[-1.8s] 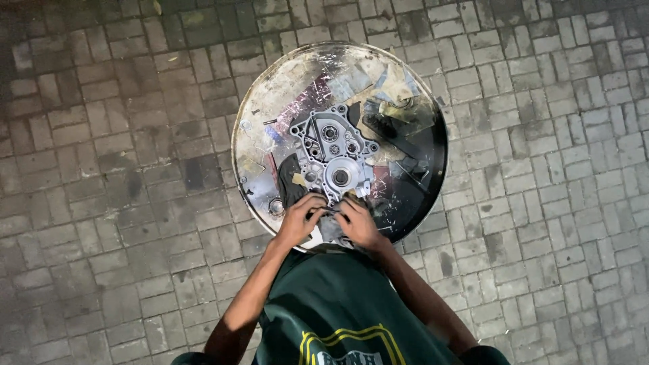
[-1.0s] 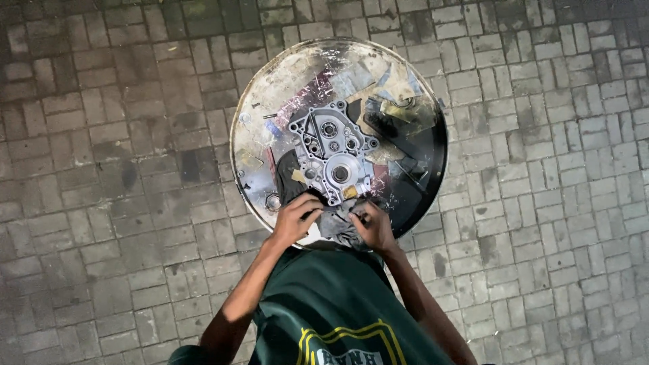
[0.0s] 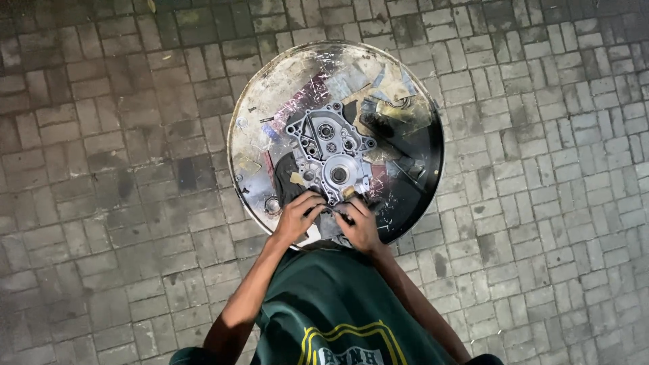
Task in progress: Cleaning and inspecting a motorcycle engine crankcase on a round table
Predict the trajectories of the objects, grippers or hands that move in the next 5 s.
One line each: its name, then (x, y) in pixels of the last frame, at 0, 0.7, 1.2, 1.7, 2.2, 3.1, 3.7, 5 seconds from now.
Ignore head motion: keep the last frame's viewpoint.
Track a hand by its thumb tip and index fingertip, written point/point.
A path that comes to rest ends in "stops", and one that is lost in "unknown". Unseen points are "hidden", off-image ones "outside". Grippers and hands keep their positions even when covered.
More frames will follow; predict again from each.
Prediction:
small grey abrasive piece: (338, 210) (341, 214) (337, 211) (339, 209) (356, 208) (341, 205) (354, 202) (346, 190)
left hand: (324, 203)/(328, 200) (328, 207)/(330, 205) (326, 205)/(328, 205) (331, 207)/(330, 203) (319, 190)/(317, 184) (327, 174)/(326, 152) (328, 173)/(328, 151) (314, 172)/(327, 154)
right hand: (333, 212)/(338, 212) (331, 212)/(346, 223) (333, 211)/(337, 216) (334, 215)/(336, 210) (343, 212)/(354, 213) (338, 209)/(341, 210) (344, 205)/(353, 200) (332, 193)/(334, 191)

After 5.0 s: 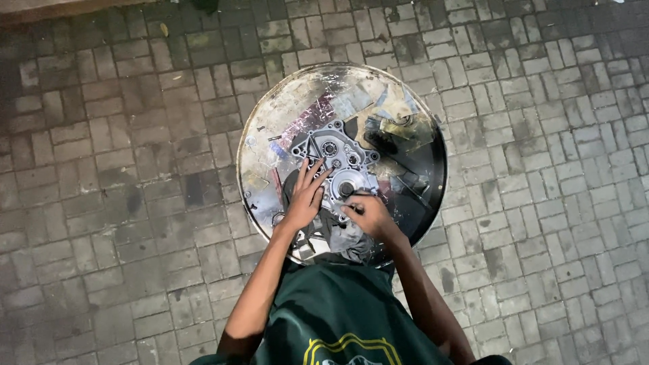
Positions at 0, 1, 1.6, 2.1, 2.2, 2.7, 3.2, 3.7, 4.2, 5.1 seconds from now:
small grey abrasive piece: (352, 207) (351, 203) (343, 198) (346, 195) (345, 193) (348, 198) (343, 195) stops
left hand: (321, 189)/(333, 171) (319, 188)/(332, 170) (317, 190)/(333, 171) (318, 192)/(334, 173) (316, 192)/(333, 173) (318, 193)/(335, 174) (319, 192)/(335, 174) (317, 191)/(335, 175) (315, 191)/(334, 175) (313, 189)/(308, 159)
right hand: (339, 209)/(340, 207) (340, 213)/(346, 206) (331, 208)/(336, 198) (335, 203)/(339, 194) (334, 202)/(337, 190) (337, 215)/(337, 197) (337, 207)/(336, 191) (330, 199)/(335, 194) (332, 193)/(337, 195) (332, 195)/(344, 199)

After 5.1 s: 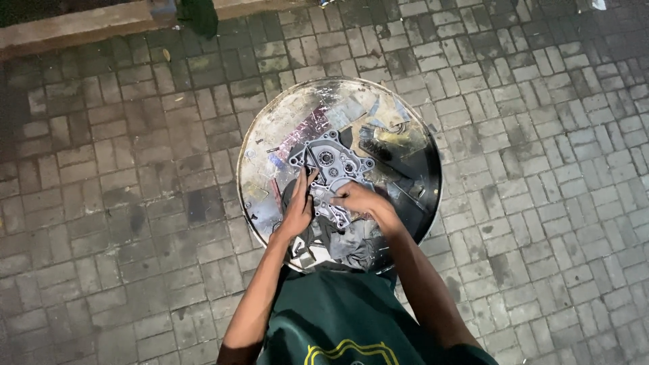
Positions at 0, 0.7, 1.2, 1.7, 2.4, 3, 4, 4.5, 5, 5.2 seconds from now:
small grey abrasive piece: (338, 197) (336, 180) (341, 193) (391, 204) (381, 205) (374, 208) hidden hidden (384, 176) (383, 180)
left hand: (311, 196)/(304, 167) (310, 195)/(306, 167) (311, 197)/(308, 168) (315, 197)/(312, 169) (315, 197)/(314, 172) (315, 199)/(316, 174) (302, 201)/(302, 174) (257, 190)/(233, 177) (261, 190)/(239, 182) (260, 189)/(237, 183)
right hand: (329, 201)/(341, 205) (331, 179)/(339, 191) (334, 189)/(345, 205) (376, 214)/(384, 199) (370, 208)/(380, 195) (359, 212)/(368, 198) (363, 204)/(373, 198) (398, 195)/(393, 199) (376, 173)/(379, 175) (374, 179)/(378, 177)

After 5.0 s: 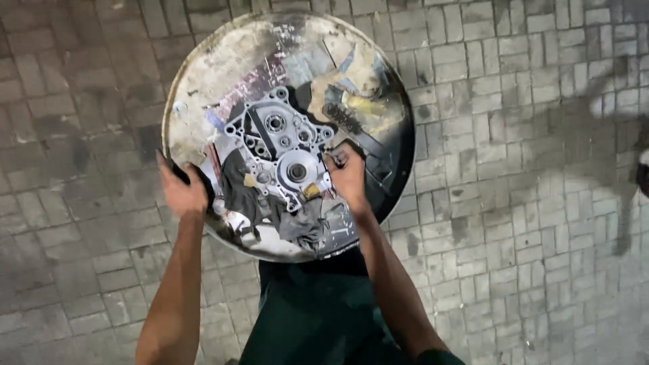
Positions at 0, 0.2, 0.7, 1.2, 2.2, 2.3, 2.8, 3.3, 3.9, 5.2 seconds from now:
small grey abrasive piece: (337, 158) (335, 164) (334, 146) (326, 125) (328, 141) (326, 144) (320, 138) (324, 132) (310, 122) (286, 89)
left hand: (187, 164)/(155, 152) (184, 164)/(152, 154) (183, 167)/(157, 164) (185, 167)/(161, 162) (185, 166)/(160, 165) (185, 165)/(161, 167) (184, 167)/(160, 169) (184, 167)/(159, 168) (180, 165)/(157, 167) (179, 166)/(156, 161)
right hand: (327, 154)/(331, 156) (323, 162)/(329, 160) (324, 144)/(325, 141) (315, 126)/(320, 125) (310, 144)/(324, 130) (308, 149)/(327, 129) (306, 138)/(326, 117) (301, 130)/(336, 107) (300, 126)/(303, 113) (276, 90)/(285, 89)

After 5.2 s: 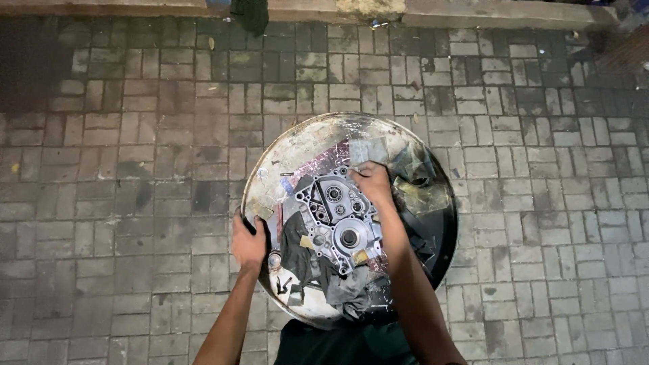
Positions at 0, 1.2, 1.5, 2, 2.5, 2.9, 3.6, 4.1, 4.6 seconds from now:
right hand: (352, 170)/(358, 170) (351, 170)/(354, 166) (353, 164)/(355, 165) (363, 167)/(364, 164) (355, 172)/(356, 168) (355, 175)/(355, 172) (356, 176)/(358, 174) (365, 161)/(367, 163) (355, 176)/(358, 184)

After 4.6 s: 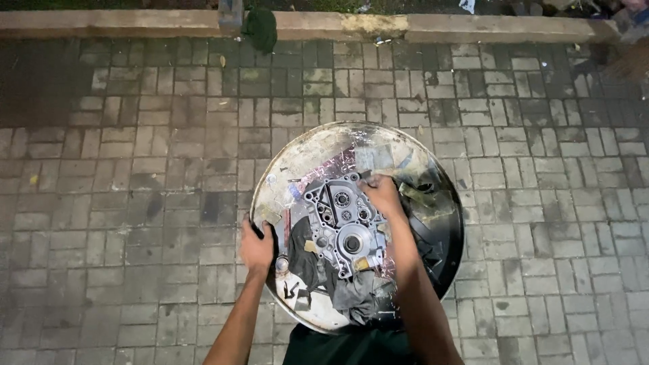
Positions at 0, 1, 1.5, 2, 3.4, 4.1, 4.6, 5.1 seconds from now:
silver engine crankcase half: (345, 222) (345, 222) (343, 240) (339, 252) (338, 257) stops
small grey abrasive piece: (369, 181) (365, 183) (359, 198) (345, 200) (328, 210) hidden hidden (339, 208)
dark grey rag: (323, 271) (323, 271) (340, 291) (337, 299) (334, 308) stops
left hand: (265, 224)/(250, 216) (286, 211)/(274, 195) (325, 221)/(310, 212) (305, 229)/(295, 233) (304, 225)/(313, 218) (306, 221)/(314, 213) (310, 221)/(318, 216) (313, 224)/(322, 217)
right hand: (360, 179)/(362, 187) (357, 179)/(357, 185) (350, 199)/(351, 201) (334, 201)/(340, 194) (322, 216)/(327, 217) (325, 212)/(332, 211) (326, 226)/(331, 221) (331, 219)/(333, 210)

